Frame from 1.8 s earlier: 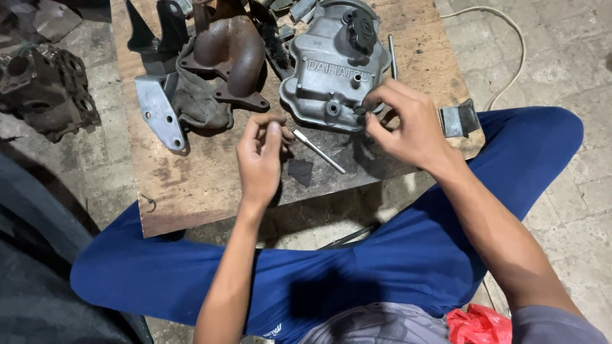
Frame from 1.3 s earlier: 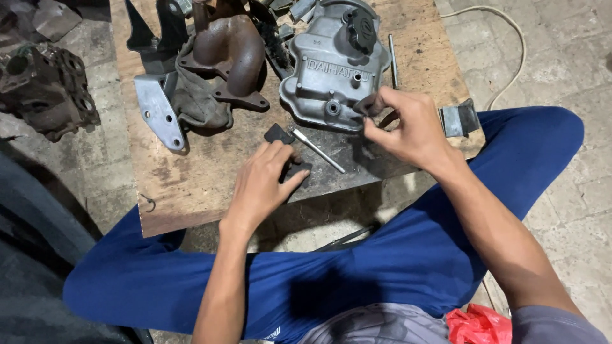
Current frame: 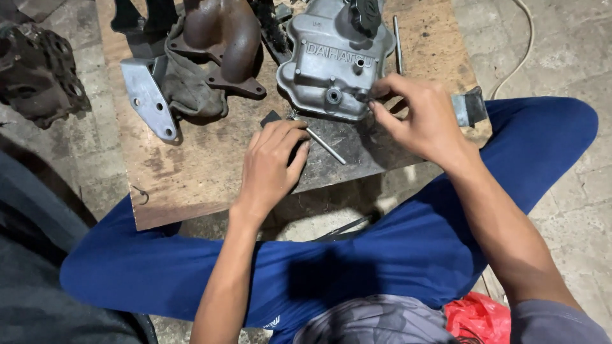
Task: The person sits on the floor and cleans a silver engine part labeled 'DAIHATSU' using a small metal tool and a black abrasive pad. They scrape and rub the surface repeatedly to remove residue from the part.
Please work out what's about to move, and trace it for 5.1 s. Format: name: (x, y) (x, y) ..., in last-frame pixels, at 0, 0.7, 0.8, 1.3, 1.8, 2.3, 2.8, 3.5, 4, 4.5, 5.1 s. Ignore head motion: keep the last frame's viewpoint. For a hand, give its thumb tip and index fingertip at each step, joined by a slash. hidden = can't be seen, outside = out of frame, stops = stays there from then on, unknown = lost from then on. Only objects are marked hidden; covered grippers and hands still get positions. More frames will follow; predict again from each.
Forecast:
small folded black abrasive pad: (365, 97) (387, 115) (388, 114) (393, 84) (375, 67) (369, 66) (376, 62) (370, 73) (375, 88) (375, 77) (372, 63)
left hand: (308, 144)/(309, 138) (316, 140)/(312, 137) (317, 139)/(313, 136) (317, 128)/(313, 120) (316, 118)/(307, 93) (337, 131)/(336, 90) (337, 131)/(337, 91) (337, 134)/(337, 91) stops
right hand: (375, 106)/(372, 94) (392, 119)/(392, 109) (395, 116)/(394, 106) (400, 91)/(398, 76) (382, 71)/(380, 64) (362, 75)/(373, 68) (367, 74)/(381, 67) (354, 83)/(374, 74) (372, 97)/(374, 76) (359, 98)/(377, 72) (358, 104)/(371, 66)

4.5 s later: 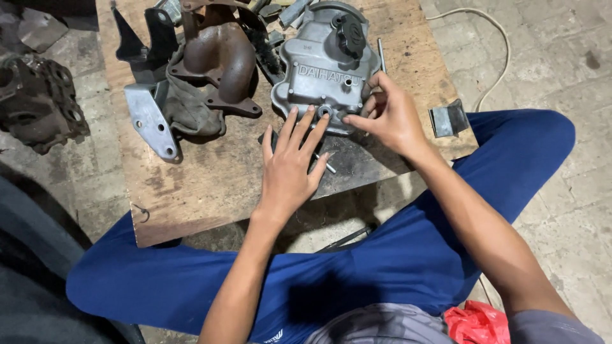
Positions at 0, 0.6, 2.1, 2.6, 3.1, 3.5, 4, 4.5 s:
small folded black abrasive pad: (363, 99) (360, 87) (357, 100) (343, 107) (336, 105) (341, 103) (343, 105) (346, 106)
left hand: (326, 154)/(328, 116) (327, 158)/(328, 116) (324, 157)/(327, 117) (324, 158)/(328, 118) (326, 153)/(335, 124) (325, 150)/(340, 119) (322, 110)/(320, 92) (338, 113)/(335, 85)
right hand: (349, 120)/(365, 95) (348, 126)/(358, 91) (358, 111)/(356, 87) (350, 108)/(347, 102) (345, 109)/(335, 101) (348, 108)/(340, 94) (349, 103)/(346, 102) (348, 105)/(349, 102)

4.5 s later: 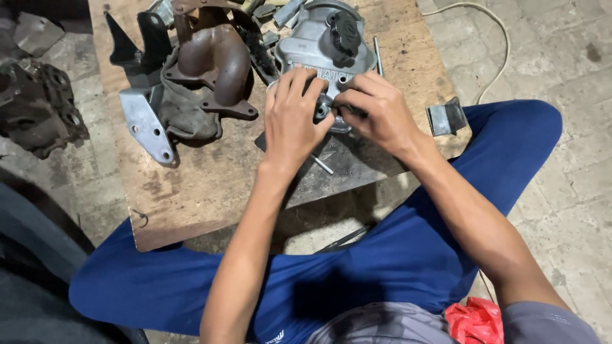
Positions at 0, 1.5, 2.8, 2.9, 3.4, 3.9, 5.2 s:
silver DAIHATSU valve cover: (320, 71) (318, 71) (324, 68) (323, 68) (321, 70) (322, 72) (324, 86)
small folded black abrasive pad: (336, 106) (329, 108) (348, 87) (353, 86) (353, 84) (357, 81) (340, 112)
left hand: (329, 114)/(324, 86) (317, 114)/(321, 77) (324, 141)/(324, 104) (323, 142)/(324, 103) (321, 141)/(323, 105) (322, 140)/(324, 106) (307, 134)/(305, 124)
right hand: (338, 105)/(339, 102) (339, 113)/(333, 106) (352, 91)/(354, 81) (354, 91)/(354, 83) (355, 89)/(355, 81) (354, 87)/(357, 80) (346, 117)/(340, 109)

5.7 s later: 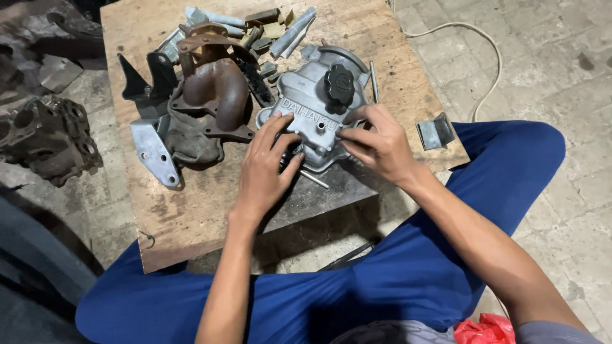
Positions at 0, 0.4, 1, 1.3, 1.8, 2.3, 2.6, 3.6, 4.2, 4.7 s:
silver DAIHATSU valve cover: (315, 108) (313, 107) (311, 106) (306, 102) stops
small folded black abrasive pad: (340, 131) (328, 144) (325, 142) (327, 134) (337, 120) (331, 127) (333, 125) (333, 123) (331, 125) (319, 135)
right hand: (340, 136)/(341, 132) (331, 148)/(332, 147) (324, 162)/(323, 148) (326, 154)/(323, 141) (336, 138)/(332, 125) (330, 149)/(324, 131) (329, 148)/(324, 138) (331, 141)/(330, 127) (326, 141)/(326, 124) (319, 152)/(318, 137)

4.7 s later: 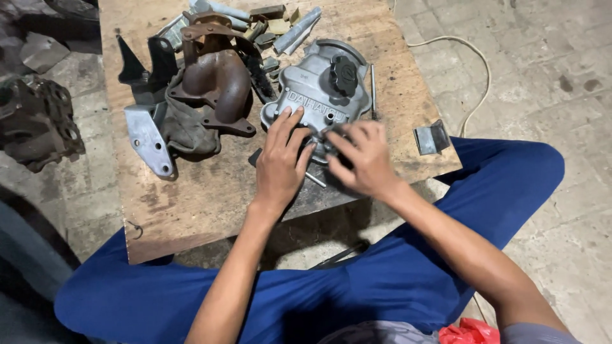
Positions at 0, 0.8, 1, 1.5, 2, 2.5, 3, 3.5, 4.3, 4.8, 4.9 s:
small folded black abrasive pad: (330, 132) (339, 127) (339, 124) (340, 126) (335, 133) (343, 122) (346, 124) (352, 138) (360, 127) (337, 126) (339, 127)
right hand: (329, 149)/(330, 134) (334, 144)/(334, 134) (333, 144)/(335, 133) (338, 137)/(337, 130) (329, 147)/(333, 135) (335, 140)/(342, 125) (350, 133)/(348, 125) (354, 147)/(351, 137) (355, 133)/(366, 114) (335, 137)/(337, 129) (336, 142)/(337, 131)

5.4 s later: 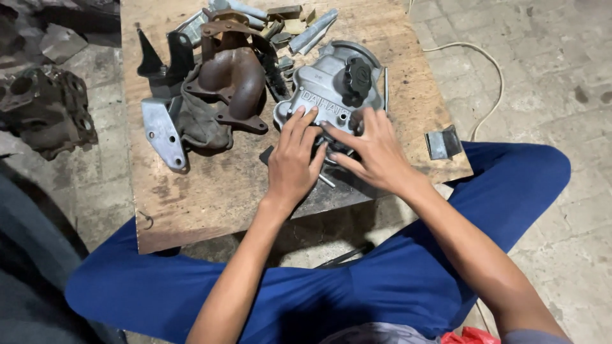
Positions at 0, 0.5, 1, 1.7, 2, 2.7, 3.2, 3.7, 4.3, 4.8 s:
small folded black abrasive pad: (355, 120) (347, 128) (346, 132) (327, 117) (340, 131) (327, 123) (341, 136) (343, 136) (325, 115) (326, 117)
left hand: (325, 144)/(318, 133) (325, 142)/(323, 133) (325, 143)/(321, 134) (327, 146)/(322, 126) (323, 146)/(316, 116) (327, 149)/(305, 104) (327, 147)/(300, 102) (325, 149)/(297, 99) (329, 149)/(305, 100) (330, 149)/(307, 102)
right hand: (331, 155)/(328, 131) (356, 138)/(350, 128) (357, 147)/(355, 140) (353, 175)/(334, 123) (372, 178)/(350, 137) (357, 167)/(335, 130) (375, 164)/(351, 141) (376, 166)/(354, 140) (349, 165)/(332, 126) (353, 160)/(334, 126)

